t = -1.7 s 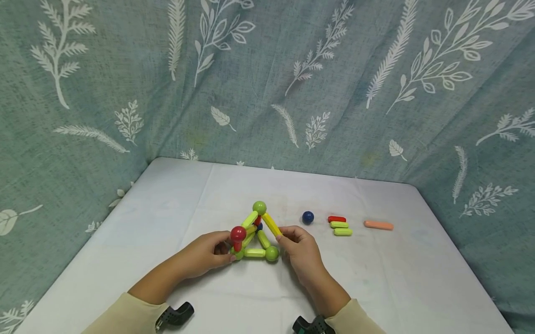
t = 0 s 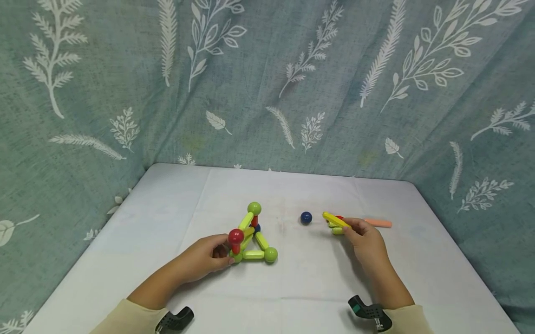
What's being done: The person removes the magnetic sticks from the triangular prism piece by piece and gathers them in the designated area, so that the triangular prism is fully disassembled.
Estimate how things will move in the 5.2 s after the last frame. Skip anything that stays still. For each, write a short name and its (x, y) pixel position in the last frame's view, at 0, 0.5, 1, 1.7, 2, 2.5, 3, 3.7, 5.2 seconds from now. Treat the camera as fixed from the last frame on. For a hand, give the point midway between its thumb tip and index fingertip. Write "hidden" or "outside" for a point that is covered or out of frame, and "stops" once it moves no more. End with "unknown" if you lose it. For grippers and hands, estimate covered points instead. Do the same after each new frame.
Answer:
long yellow magnetic stick: (336, 221) (361, 221) (376, 227) stops
green magnetic ball: (271, 255) (271, 255) (271, 255) (271, 255) (271, 255) (271, 255) (272, 249) (281, 237) (292, 242)
short lime magnetic stick: (254, 255) (254, 255) (254, 255) (254, 255) (254, 255) (254, 255) (255, 251) (267, 247) (271, 251)
short lime magnetic stick: (262, 241) (262, 241) (262, 241) (262, 241) (262, 241) (262, 241) (261, 238) (270, 232) (272, 239)
green magnetic ball: (237, 256) (237, 256) (237, 256) (237, 256) (237, 256) (237, 256) (238, 255) (254, 259) (255, 260)
short lime magnetic stick: (247, 242) (247, 242) (247, 242) (247, 242) (247, 242) (247, 242) (246, 240) (258, 242) (259, 243)
right hand: (331, 223) (357, 224) (371, 228) (380, 230) (380, 228) (287, 246) (259, 249) (269, 235) (277, 241)

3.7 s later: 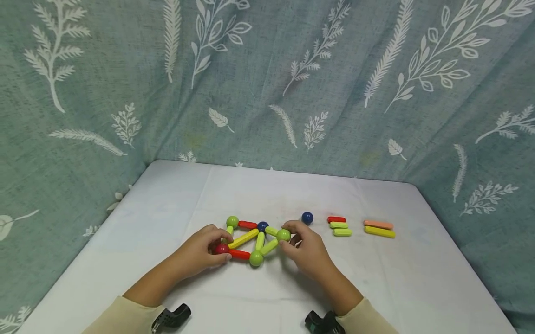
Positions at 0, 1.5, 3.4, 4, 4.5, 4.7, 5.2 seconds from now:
green magnetic ball: (283, 237) (294, 242) (316, 218) stops
right hand: (271, 235) (279, 241) (305, 216) (280, 234) (271, 252) stops

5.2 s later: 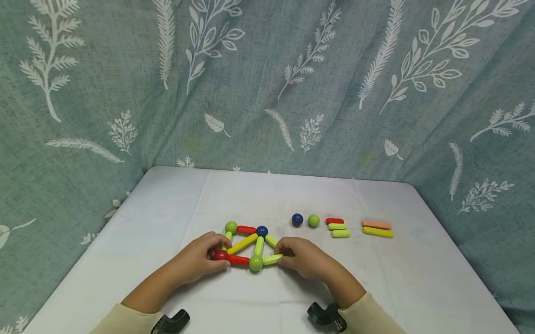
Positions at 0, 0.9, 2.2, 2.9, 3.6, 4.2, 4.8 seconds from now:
short lime magnetic stick: (273, 259) (275, 261) (286, 257) (318, 241) (344, 237) stops
right hand: (267, 259) (267, 260) (278, 256) (309, 241) (336, 238) (336, 241) (312, 240)

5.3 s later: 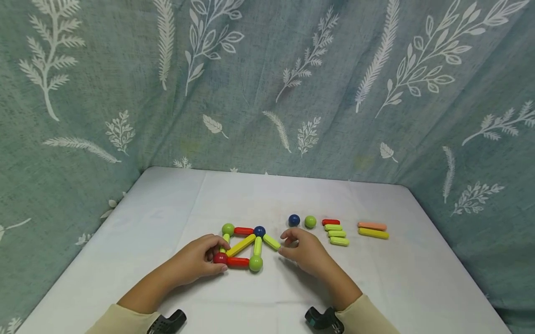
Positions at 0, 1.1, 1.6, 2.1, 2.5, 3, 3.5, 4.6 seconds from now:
short lime magnetic stick: (272, 242) (274, 236) (277, 239) (292, 241) (308, 243) (324, 248) (341, 248) (345, 249)
right hand: (270, 245) (266, 235) (270, 238) (284, 241) (299, 244) (316, 248) (334, 248) (297, 253)

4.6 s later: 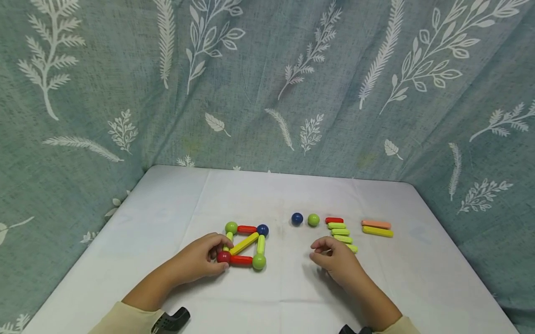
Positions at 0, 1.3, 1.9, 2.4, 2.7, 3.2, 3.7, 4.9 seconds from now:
green magnetic ball: (259, 262) (259, 261) (261, 263) (263, 262) (267, 260) (282, 247) (296, 234) (300, 229)
right hand: (300, 251) (241, 263) (241, 265) (242, 264) (246, 261) (263, 247) (279, 233) (285, 227)

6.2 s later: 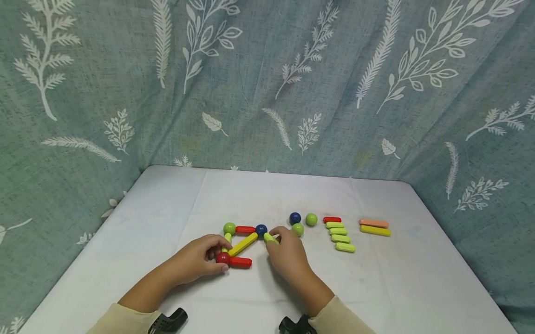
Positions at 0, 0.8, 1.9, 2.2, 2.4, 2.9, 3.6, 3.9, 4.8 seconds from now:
short lime magnetic stick: (270, 239) (271, 239) (311, 249) (324, 253) (332, 255) (346, 262) (350, 257) stops
right hand: (260, 238) (262, 236) (302, 248) (315, 252) (323, 255) (337, 259) (341, 257) (343, 255) (304, 262)

